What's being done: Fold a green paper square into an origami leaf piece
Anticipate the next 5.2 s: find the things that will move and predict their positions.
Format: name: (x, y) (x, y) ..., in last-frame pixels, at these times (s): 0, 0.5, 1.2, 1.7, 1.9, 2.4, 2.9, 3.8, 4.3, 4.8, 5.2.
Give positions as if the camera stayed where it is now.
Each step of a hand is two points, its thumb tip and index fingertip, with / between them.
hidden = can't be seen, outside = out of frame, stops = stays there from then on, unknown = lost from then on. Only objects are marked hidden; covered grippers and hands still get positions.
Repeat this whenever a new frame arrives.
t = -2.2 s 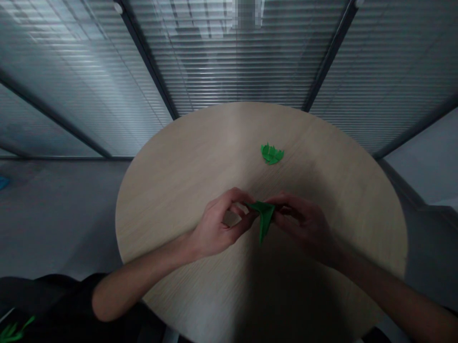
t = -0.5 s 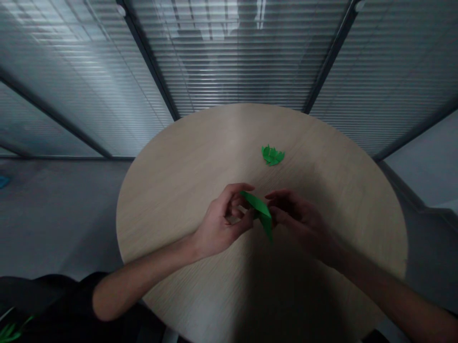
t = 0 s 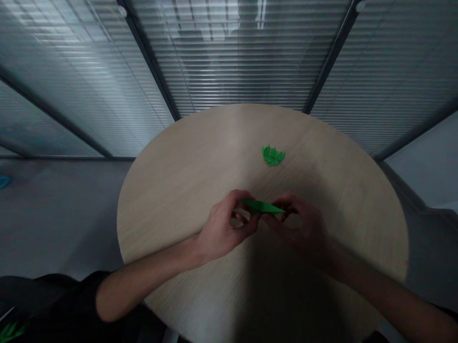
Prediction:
green folded origami paper: (262, 207) (261, 210) (258, 224) (257, 205) (264, 207) (260, 202) (261, 204) (262, 205) (262, 209) (260, 212) (264, 210)
left hand: (257, 218)/(252, 202) (246, 218)/(249, 184) (251, 226)/(262, 209) (254, 209)/(251, 207) (253, 208)/(249, 199) (243, 203)/(253, 186) (255, 205)/(250, 182) (253, 206)/(244, 206) (266, 216)/(261, 201) (263, 217)/(251, 210) (259, 204)/(249, 203)
right hand: (266, 216)/(271, 212) (273, 218)/(270, 215) (272, 233)/(261, 225) (266, 215)/(265, 215) (272, 209)/(269, 207) (283, 212)/(267, 197) (284, 200)/(277, 192) (269, 204)/(269, 197) (268, 207)/(267, 196) (262, 213)/(270, 203) (265, 206)/(273, 198)

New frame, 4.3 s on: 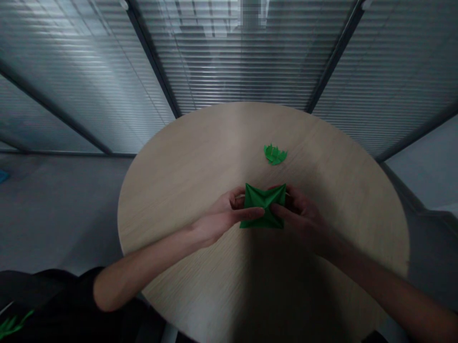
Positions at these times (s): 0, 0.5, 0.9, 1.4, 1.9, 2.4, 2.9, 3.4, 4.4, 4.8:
left hand: (269, 214)/(263, 199) (265, 215)/(253, 209) (261, 202)/(251, 201) (259, 197)/(245, 193) (259, 195)/(238, 197) (253, 214)/(257, 202) (252, 207)/(259, 204) (253, 214)/(261, 208) (257, 218)/(262, 214) (258, 220)/(264, 217)
right hand: (270, 206)/(269, 194) (264, 211)/(272, 201) (268, 204)/(275, 197) (285, 198)/(283, 199) (272, 214)/(274, 207) (278, 207)/(278, 204) (279, 208)/(272, 205) (275, 214)/(268, 210) (271, 219)/(265, 215) (271, 219)/(266, 218)

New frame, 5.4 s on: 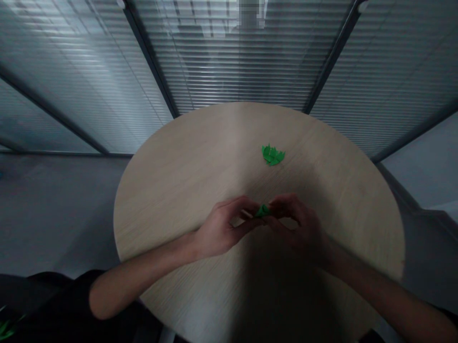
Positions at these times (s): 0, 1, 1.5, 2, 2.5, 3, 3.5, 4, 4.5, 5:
green folded origami paper: (263, 211) (261, 210) (260, 208) (258, 213) (257, 218) (257, 217) (251, 218) (250, 225) (260, 206) (259, 206)
left hand: (262, 222)/(263, 216) (263, 216)/(259, 229) (261, 207)/(259, 224) (261, 206)/(260, 211) (260, 207)/(251, 217) (261, 205)/(251, 218) (268, 215)/(246, 234) (254, 197)/(238, 230) (263, 209)/(259, 226) (261, 208)/(254, 225)
right hand: (266, 217)/(268, 211) (264, 215)/(266, 230) (264, 215)/(262, 228) (259, 222)/(262, 234) (252, 231)/(250, 236) (250, 231)/(253, 241) (251, 234)/(261, 253) (250, 235)/(259, 253) (258, 211)/(257, 234) (264, 209)/(265, 229)

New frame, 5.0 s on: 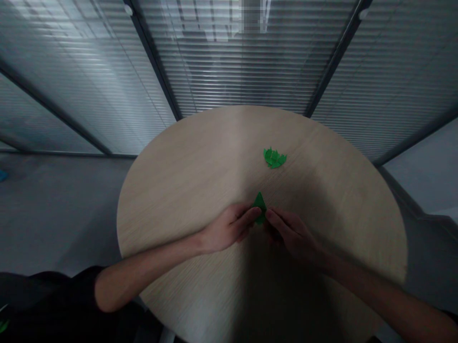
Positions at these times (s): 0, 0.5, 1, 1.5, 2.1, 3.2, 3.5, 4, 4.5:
left hand: (263, 210)/(255, 226) (264, 210)/(258, 227) (263, 212)/(259, 216) (260, 212)/(257, 210) (258, 217)/(259, 217) (263, 213)/(255, 211) (261, 214)/(254, 207) (259, 215)/(259, 213) (256, 216)/(260, 211)
right hand: (265, 211)/(266, 232) (265, 213)/(267, 231) (267, 208)/(267, 225) (267, 207)/(263, 222) (266, 207)/(263, 220) (264, 211)/(260, 211) (264, 210)/(264, 206) (268, 209)/(271, 210) (268, 209)/(271, 211)

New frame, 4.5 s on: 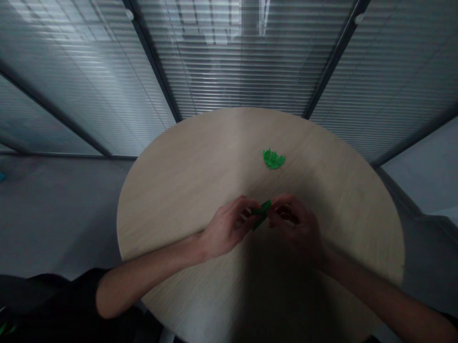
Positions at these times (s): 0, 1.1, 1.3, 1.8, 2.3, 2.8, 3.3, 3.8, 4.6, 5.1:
green folded origami paper: (262, 212) (264, 210) (264, 209) (266, 213) (263, 207) (262, 208) (262, 208) (262, 210) (261, 206) (257, 203)
left hand: (256, 217)/(260, 212) (257, 219)/(261, 216) (260, 220)/(262, 217) (263, 220)/(260, 217) (264, 212)/(258, 215) (264, 212)/(257, 218) (265, 211)/(258, 220) (266, 213)/(262, 225) (263, 208)/(255, 220) (258, 203)/(250, 218)
right hand: (268, 210)/(271, 212) (264, 220)/(262, 217) (265, 217)/(264, 218) (266, 213)/(269, 218) (262, 215)/(260, 218) (265, 211)/(261, 221) (264, 211)/(262, 223) (262, 214)/(261, 225) (257, 224)/(260, 235) (255, 224)/(257, 237)

